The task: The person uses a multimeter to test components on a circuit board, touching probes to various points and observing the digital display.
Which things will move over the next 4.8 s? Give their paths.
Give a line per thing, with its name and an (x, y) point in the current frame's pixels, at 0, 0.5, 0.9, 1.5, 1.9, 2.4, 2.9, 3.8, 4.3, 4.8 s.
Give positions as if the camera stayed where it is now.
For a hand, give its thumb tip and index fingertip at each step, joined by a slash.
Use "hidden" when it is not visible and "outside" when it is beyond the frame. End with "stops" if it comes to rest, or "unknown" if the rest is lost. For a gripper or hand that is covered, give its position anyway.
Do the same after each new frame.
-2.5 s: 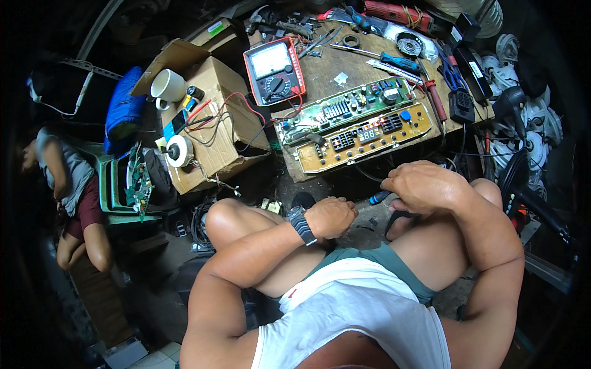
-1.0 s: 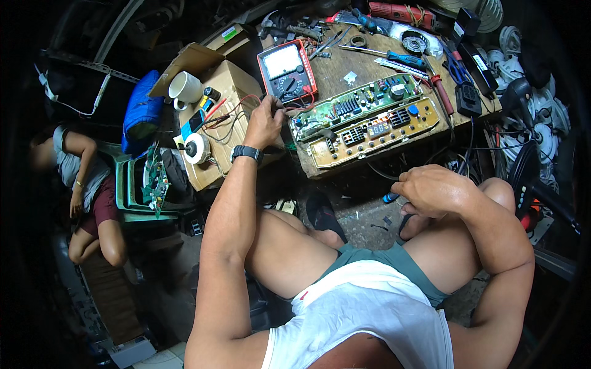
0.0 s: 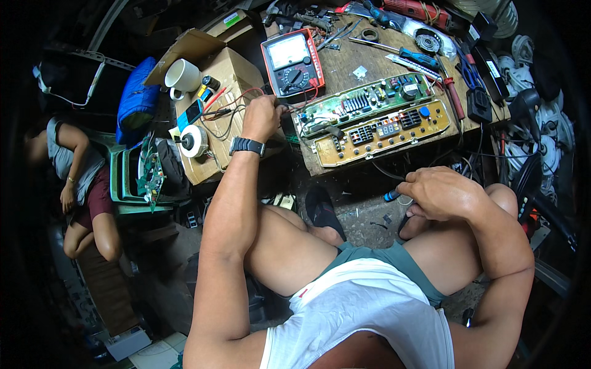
red and black multimeter test leads: (248, 94) (248, 95) (250, 95) (268, 102) stops
left hand: (283, 109)/(279, 107) (282, 111)/(276, 107) (279, 110)/(279, 106) (320, 191)/(314, 185) (328, 189)/(320, 182) (323, 181)/(316, 171) (324, 176)/(317, 169) (352, 185)/(348, 174) (352, 206)/(354, 184) (347, 209)/(349, 185)
right hand: (415, 219)/(410, 194) (416, 210)/(412, 192) (417, 203)/(414, 186) (414, 194)/(415, 176) (416, 207)/(417, 189) (416, 219)/(403, 191) (409, 214)/(394, 175) (459, 162)/(448, 116) (447, 156)/(440, 105) (443, 155)/(439, 104)

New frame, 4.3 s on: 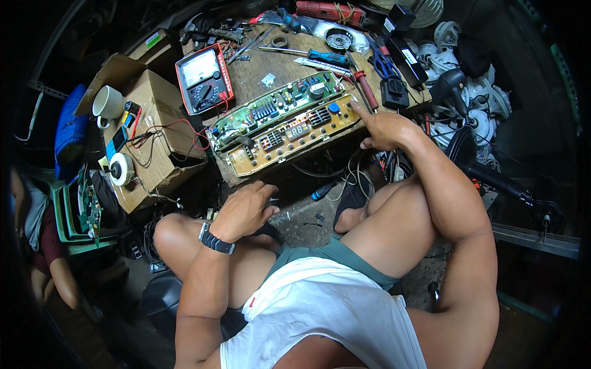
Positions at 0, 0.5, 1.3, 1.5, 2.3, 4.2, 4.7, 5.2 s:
left hand: (275, 210)/(274, 189) (270, 214)/(269, 191) (306, 206)/(311, 197) (318, 221)/(318, 215) (322, 211)/(321, 209) (317, 216)/(318, 212) stops

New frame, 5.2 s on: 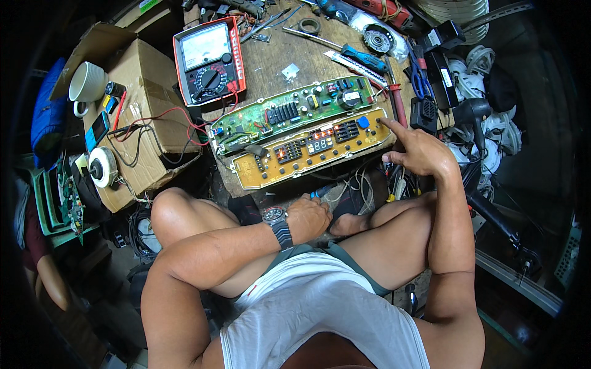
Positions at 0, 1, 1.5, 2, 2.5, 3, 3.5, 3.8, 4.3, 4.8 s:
left hand: (320, 223)/(320, 217) (318, 227)/(317, 221) (222, 335)/(223, 320) (226, 357)/(215, 335) (204, 353)/(203, 347) (170, 338)/(183, 346) (320, 245)/(322, 240) (311, 231)/(314, 228) (306, 225)/(315, 219) (304, 220)/(311, 214)
right hand: (386, 160)/(385, 119) (386, 158)/(383, 120) (387, 156)/(381, 118) (386, 155)/(384, 120) (388, 156)/(386, 119) (388, 158)/(385, 120) (382, 159)/(383, 123) (384, 159)/(385, 123) (384, 159)/(384, 123) (382, 165)/(383, 133)

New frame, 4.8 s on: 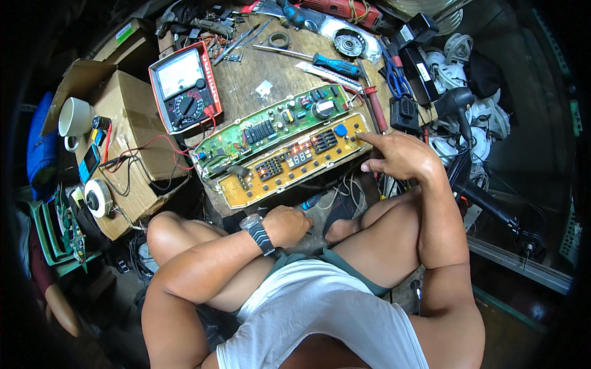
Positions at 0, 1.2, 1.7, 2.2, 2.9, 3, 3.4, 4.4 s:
left hand: (296, 231)/(303, 224) (299, 230)/(300, 225) (299, 229)/(300, 226) (301, 229)/(299, 226) (322, 179)/(317, 148) (316, 179)/(312, 148) (317, 180)/(316, 148) (317, 179)/(319, 144)
right hand: (365, 170)/(364, 137) (369, 169)/(364, 119) (366, 168)/(361, 123) (366, 168)/(360, 122) (309, 208)/(296, 139) (303, 203)/(294, 136) (306, 199)/(296, 134) (311, 202)/(296, 133)

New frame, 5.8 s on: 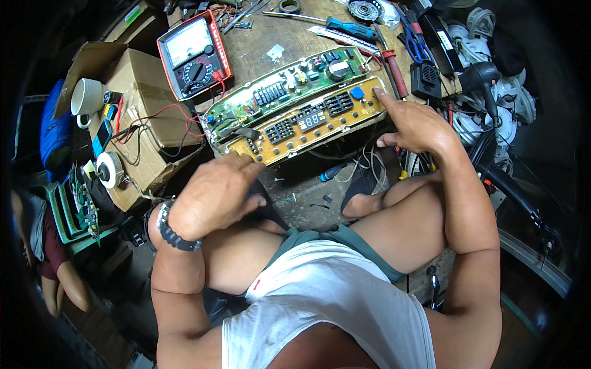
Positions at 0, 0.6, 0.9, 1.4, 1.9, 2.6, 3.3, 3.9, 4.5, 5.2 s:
left hand: (255, 202)/(260, 166) (257, 223)/(257, 182) (256, 223)/(257, 185) (255, 223)/(255, 189) (254, 223)/(253, 189) (258, 224)/(258, 186) (263, 209)/(261, 174) (292, 165)/(286, 134) (328, 147)/(320, 106) (325, 146)/(318, 103)
right hand: (383, 143)/(383, 92) (380, 164)/(368, 120) (378, 165)/(367, 124) (379, 154)/(379, 107) (381, 142)/(382, 86) (376, 156)/(367, 95) (368, 154)/(352, 99) (347, 153)/(333, 102) (323, 165)/(307, 94) (317, 161)/(302, 91)

